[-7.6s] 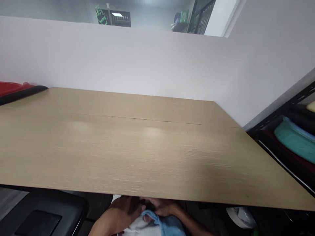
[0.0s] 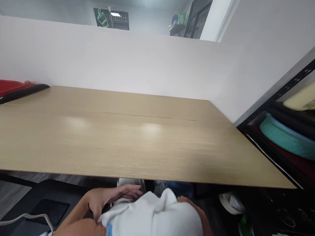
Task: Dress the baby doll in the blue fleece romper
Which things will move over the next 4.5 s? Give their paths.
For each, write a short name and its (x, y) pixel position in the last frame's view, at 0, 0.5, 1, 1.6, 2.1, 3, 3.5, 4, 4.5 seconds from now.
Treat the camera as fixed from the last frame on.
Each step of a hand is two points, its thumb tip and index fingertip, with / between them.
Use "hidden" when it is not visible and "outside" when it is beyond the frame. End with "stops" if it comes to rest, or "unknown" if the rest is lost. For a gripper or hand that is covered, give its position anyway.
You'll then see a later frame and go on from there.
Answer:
baby doll: hidden (145, 199) (151, 156) (150, 142) (151, 138) (152, 127) stops

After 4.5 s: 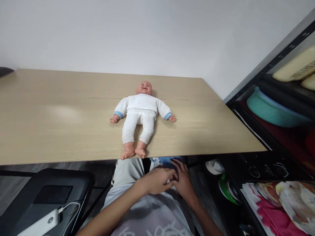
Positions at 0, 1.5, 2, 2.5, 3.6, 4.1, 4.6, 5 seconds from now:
blue fleece romper: (162, 162) (159, 181) (144, 160) (150, 152) (141, 152) (135, 159) stops
left hand: (176, 185)/(178, 182) (147, 178)/(149, 173) (137, 134)/(135, 134) (138, 131)/(139, 132) (129, 148)/(138, 146) (130, 156)/(131, 152) (123, 156)/(125, 158) (126, 152)/(129, 145)
right hand: (176, 175)/(170, 164) (198, 174)/(187, 153) (161, 148)/(156, 140) (147, 159)/(140, 149) (141, 135)/(139, 137) (134, 157)/(126, 151) (132, 155)/(129, 147) (143, 154)/(135, 145)

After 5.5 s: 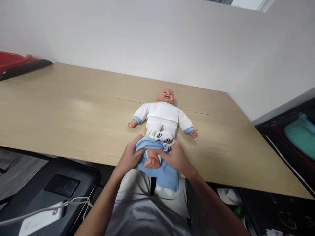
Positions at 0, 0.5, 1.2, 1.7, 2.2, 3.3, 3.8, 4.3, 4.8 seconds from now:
blue fleece romper: (158, 159) (159, 148) (160, 145) (158, 150) (161, 150) (166, 146) (166, 149) (167, 156) (166, 162)
left hand: (145, 147)/(143, 149) (146, 138)/(147, 137) (140, 134)/(144, 127) (158, 140)/(159, 130) unknown
right hand: (154, 149)/(153, 141) (152, 140)/(150, 131) (166, 135)/(161, 134) (161, 139)/(158, 134) (164, 158)/(160, 149) (173, 142)/(164, 141) (171, 153)/(169, 146) unknown

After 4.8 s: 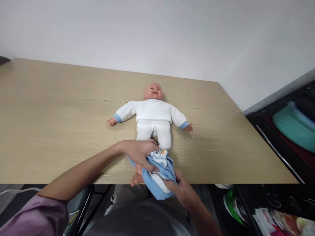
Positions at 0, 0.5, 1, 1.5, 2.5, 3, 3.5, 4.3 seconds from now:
blue fleece romper: (159, 172) (160, 176) (162, 166) (163, 160) (168, 159) (166, 151) (166, 148) (166, 143)
left hand: (156, 176)/(155, 165) (158, 181)/(150, 167) (157, 167)/(170, 152) (157, 163)/(175, 144) (164, 158)/(174, 143) (165, 149)/(167, 140) (166, 156)/(171, 135) (170, 144)/(169, 133)
right hand: (162, 181)/(158, 176) (158, 177)/(160, 172) (166, 167)/(168, 157) (165, 168)/(170, 156) (174, 164)/(173, 151) (180, 147)/(170, 150) (176, 152)/(172, 147) (182, 144)/(181, 141)

